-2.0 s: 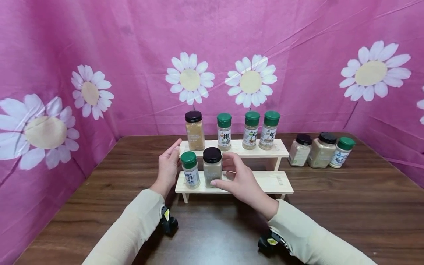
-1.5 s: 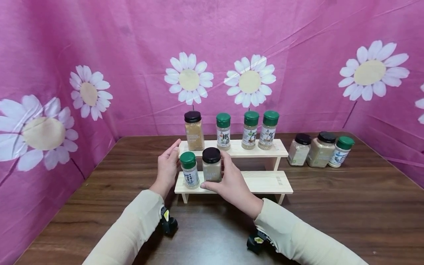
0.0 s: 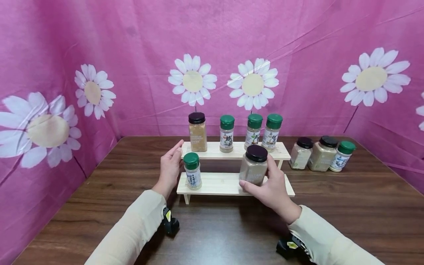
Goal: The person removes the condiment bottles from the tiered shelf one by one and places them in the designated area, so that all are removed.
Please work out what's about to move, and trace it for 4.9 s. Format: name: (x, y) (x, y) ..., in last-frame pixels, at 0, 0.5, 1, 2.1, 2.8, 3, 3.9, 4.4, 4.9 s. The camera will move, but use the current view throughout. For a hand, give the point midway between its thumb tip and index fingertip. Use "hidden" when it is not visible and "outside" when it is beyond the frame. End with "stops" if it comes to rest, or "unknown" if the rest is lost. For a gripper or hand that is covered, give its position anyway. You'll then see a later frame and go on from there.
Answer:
square black-lidded jar of beige spice: (253, 167) (278, 168) (303, 163) (312, 169) stops
right hand: (254, 169) (277, 170) (303, 167) (314, 169) (314, 168) (318, 160) (301, 151) (270, 159) (244, 163)

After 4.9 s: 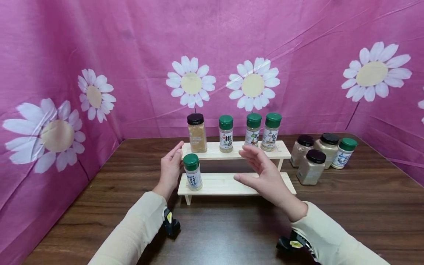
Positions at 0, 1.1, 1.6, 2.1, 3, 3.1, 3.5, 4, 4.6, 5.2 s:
green-capped shaker with blue and white label: (193, 172) (193, 172) (192, 171) (193, 171) (194, 170) (195, 170) (201, 166) (226, 161) (259, 158) (289, 159)
right hand: (244, 163) (203, 175) (196, 176) (195, 174) (197, 171) (198, 171) (203, 169) (228, 163) (263, 160) (294, 163)

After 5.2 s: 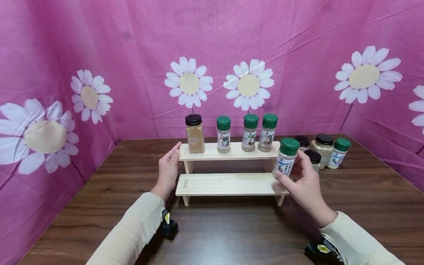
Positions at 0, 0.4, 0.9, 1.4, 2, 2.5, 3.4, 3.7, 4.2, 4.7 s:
green-capped shaker with blue and white label: (286, 159) (309, 156) (342, 153) (348, 158) (336, 164) stops
right hand: (291, 163) (311, 163) (340, 161) (342, 162) (337, 167) (335, 171) (336, 160) (344, 150) (323, 133) (288, 132)

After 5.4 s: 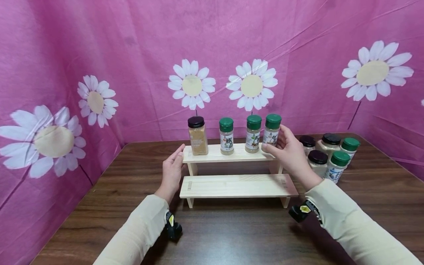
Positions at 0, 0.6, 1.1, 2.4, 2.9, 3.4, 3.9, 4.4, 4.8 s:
green-capped shaker with white label: (271, 133) (271, 133) (274, 130) (311, 128) (335, 133) (355, 136) (370, 142) (373, 147) (370, 154)
right hand: (274, 134) (274, 134) (278, 130) (314, 127) (339, 132) (359, 137) (373, 146) (380, 147) (376, 156)

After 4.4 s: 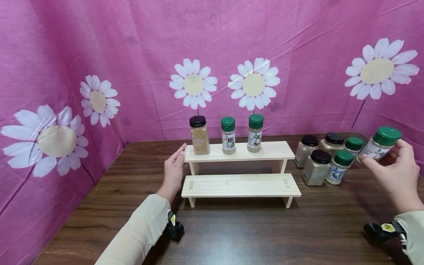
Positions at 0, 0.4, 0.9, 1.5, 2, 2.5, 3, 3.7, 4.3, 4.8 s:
green-capped shaker with white label: (378, 146) (377, 155) (366, 164) (362, 166) stops
right hand: (384, 147) (380, 156) (368, 164) (366, 168) (364, 169) (381, 152) (379, 136) (335, 128) (285, 128) (265, 131)

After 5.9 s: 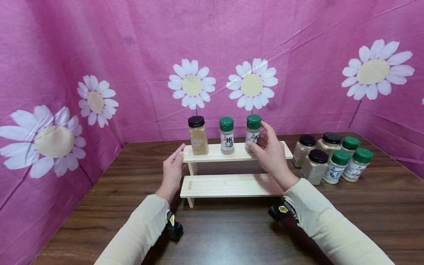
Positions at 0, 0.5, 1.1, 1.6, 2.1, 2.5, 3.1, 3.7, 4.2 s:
green-capped shaker with green leaf label: (253, 133) (254, 133) (270, 134) (283, 141) (303, 145) (316, 154) (330, 167) (327, 180) (326, 185)
right hand: (258, 132) (260, 132) (277, 132) (292, 139) (313, 143) (330, 153) (334, 169) (332, 183) (333, 190)

